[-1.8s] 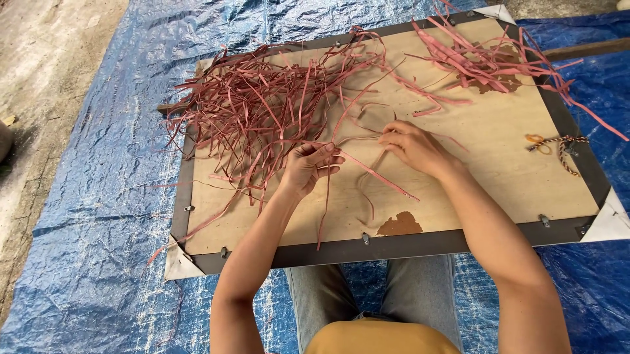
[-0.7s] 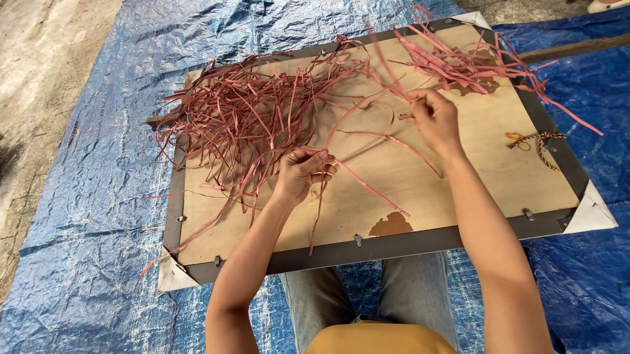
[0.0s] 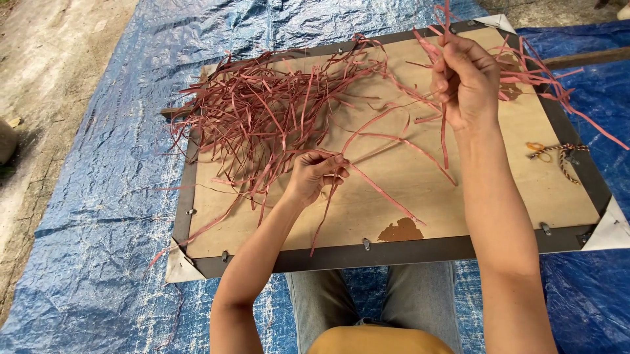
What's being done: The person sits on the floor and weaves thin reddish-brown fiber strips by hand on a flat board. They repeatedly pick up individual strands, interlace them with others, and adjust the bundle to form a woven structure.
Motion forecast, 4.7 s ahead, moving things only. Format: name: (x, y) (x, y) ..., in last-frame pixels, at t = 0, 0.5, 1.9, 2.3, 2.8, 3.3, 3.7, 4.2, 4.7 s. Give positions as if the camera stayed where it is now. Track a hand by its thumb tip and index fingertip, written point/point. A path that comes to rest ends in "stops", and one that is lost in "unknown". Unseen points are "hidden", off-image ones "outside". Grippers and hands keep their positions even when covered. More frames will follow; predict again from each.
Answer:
bundle of interlaced reddish fiber strips: (339, 157) (337, 155) (336, 153) (333, 151) (334, 150) (331, 148) stops
thin reddish fiber strip: (446, 59) (478, 58) (394, 106) (432, 60) (341, 122) (336, 142) (339, 140) stops
left hand: (342, 159)/(343, 162) (336, 154)/(339, 155) (337, 151)/(336, 153) (334, 147)/(332, 151) (340, 149)/(337, 151) (338, 147)/(335, 145) (341, 149)/(335, 145) (339, 147)/(335, 146) (337, 144)/(334, 145)
right hand: (444, 46)/(440, 42) (485, 34)/(484, 29) (377, 98)/(376, 94) (419, 58)/(421, 52) (351, 124)/(340, 120) (348, 133)/(336, 137) (350, 135)/(341, 141) (350, 134)/(341, 141) (347, 134)/(341, 135)

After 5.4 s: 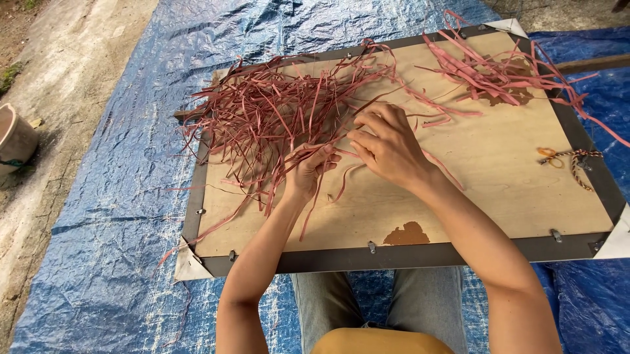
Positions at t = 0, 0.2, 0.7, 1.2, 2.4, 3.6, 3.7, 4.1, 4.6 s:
thin reddish fiber strip: (352, 116) (368, 123) hidden hidden (405, 142) (412, 139) (417, 132) (442, 127) (428, 152)
left hand: (333, 146)/(330, 149) (332, 145)/(328, 149) (341, 151)/(338, 152) (337, 151)/(335, 151) (322, 141)/(321, 142) (317, 142)/(315, 142) (316, 142)/(315, 141) (317, 143)/(319, 141) (321, 143)/(321, 147)
right hand: (353, 141)/(352, 139) (352, 151)/(354, 150) (340, 139)/(340, 142) (334, 144)/(333, 142) (413, 134)/(409, 128) (449, 137)/(442, 123) (471, 134)/(463, 122) (510, 145)/(503, 149) (438, 146)/(423, 160)

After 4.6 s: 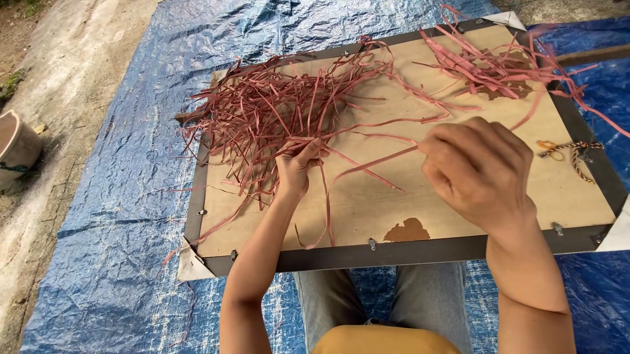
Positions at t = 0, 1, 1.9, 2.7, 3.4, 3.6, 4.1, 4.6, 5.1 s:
bundle of interlaced reddish fiber strips: (319, 142) (318, 142) (319, 144) (327, 147) (331, 150) stops
thin reddish fiber strip: (423, 147) (415, 153) (466, 148) (400, 151) (366, 150) (367, 151) (374, 186) (376, 169) (373, 156)
left hand: (319, 141)/(319, 144) (319, 140)/(315, 140) (320, 142)/(316, 144) (331, 146)/(330, 146) (336, 149)/(333, 151) stops
right hand: (434, 140)/(419, 154) (404, 160)/(393, 167) (463, 146)/(435, 151) (399, 155)/(392, 161) (368, 150)/(364, 157) (374, 152)/(371, 158) (378, 177)/(374, 187) (365, 170)/(375, 175) (358, 161)/(369, 170)

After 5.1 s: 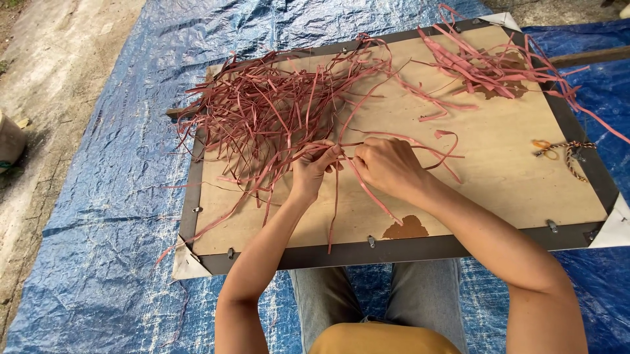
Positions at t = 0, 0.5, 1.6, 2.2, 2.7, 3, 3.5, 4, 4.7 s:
thin reddish fiber strip: (374, 152) (374, 150) (371, 156) (372, 146) (376, 138) (381, 139) stops
right hand: (359, 157)/(370, 167) (362, 153)/(373, 161) (362, 166)/(361, 173) (362, 141)/(365, 144) (363, 144)/(373, 149) (362, 149)/(376, 156) (356, 147)/(368, 155) (345, 152)/(370, 157) (346, 157)/(368, 159)

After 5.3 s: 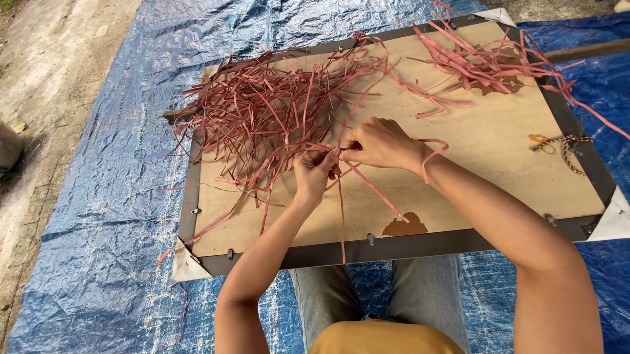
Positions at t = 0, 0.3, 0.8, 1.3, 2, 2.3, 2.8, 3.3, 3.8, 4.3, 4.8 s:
thin reddish fiber strip: (379, 146) (379, 146) (383, 150) (379, 146) (405, 127) hidden hidden hidden hidden hidden hidden
thin reddish fiber strip: hidden hidden hidden hidden hidden hidden (430, 115) (406, 125) (427, 138) (496, 138) (408, 174)
left hand: (339, 151)/(337, 153) (338, 150)/(337, 154) (339, 149)/(337, 152) (335, 147)/(335, 152) (331, 146)/(330, 149) (332, 146)/(332, 148) (333, 148)/(332, 150) (334, 149)/(333, 152) (328, 146)/(327, 148) stops
right hand: (343, 157)/(356, 155) (348, 164)/(354, 154) (361, 156)/(370, 159) (351, 152)/(362, 152) (439, 152)/(433, 144) (455, 120)/(451, 116) (397, 132)/(396, 135) (396, 132)/(395, 134) (427, 137)/(422, 131) (486, 124)/(488, 114) (405, 177)/(401, 174)

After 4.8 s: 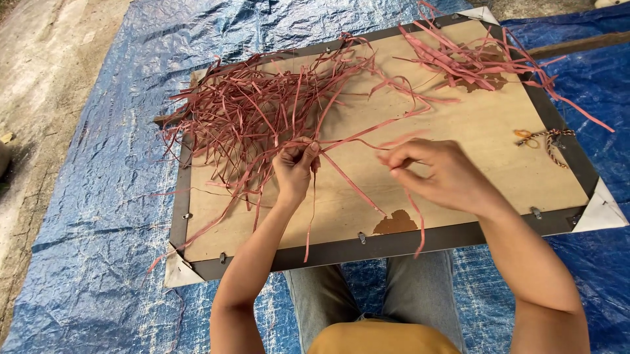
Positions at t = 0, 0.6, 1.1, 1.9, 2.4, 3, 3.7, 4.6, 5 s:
bundle of interlaced reddish fiber strips: (314, 147) (311, 147) (307, 143) (302, 142) (297, 140) (309, 146) (315, 152) (320, 152) (320, 154)
thin reddish fiber strip: (392, 169) (372, 144) (382, 147) (391, 147) (367, 138) (346, 126) (333, 136) (327, 147) (327, 148)
left hand: (317, 144)/(317, 147) (314, 142)/(316, 148) (308, 140)/(311, 145) (299, 138)/(303, 149) (299, 136)/(304, 152) (312, 142)/(316, 153) (322, 147)/(320, 156) (327, 152)/(321, 155) (328, 152)/(322, 155)
right hand: (390, 173)/(385, 169) (366, 132)/(368, 136) (377, 132)/(368, 124) (388, 143)/(375, 133) (370, 139)/(363, 139) (337, 125)/(329, 116) (336, 139)/(324, 130) (336, 142)/(322, 136) (339, 145)/(322, 137)

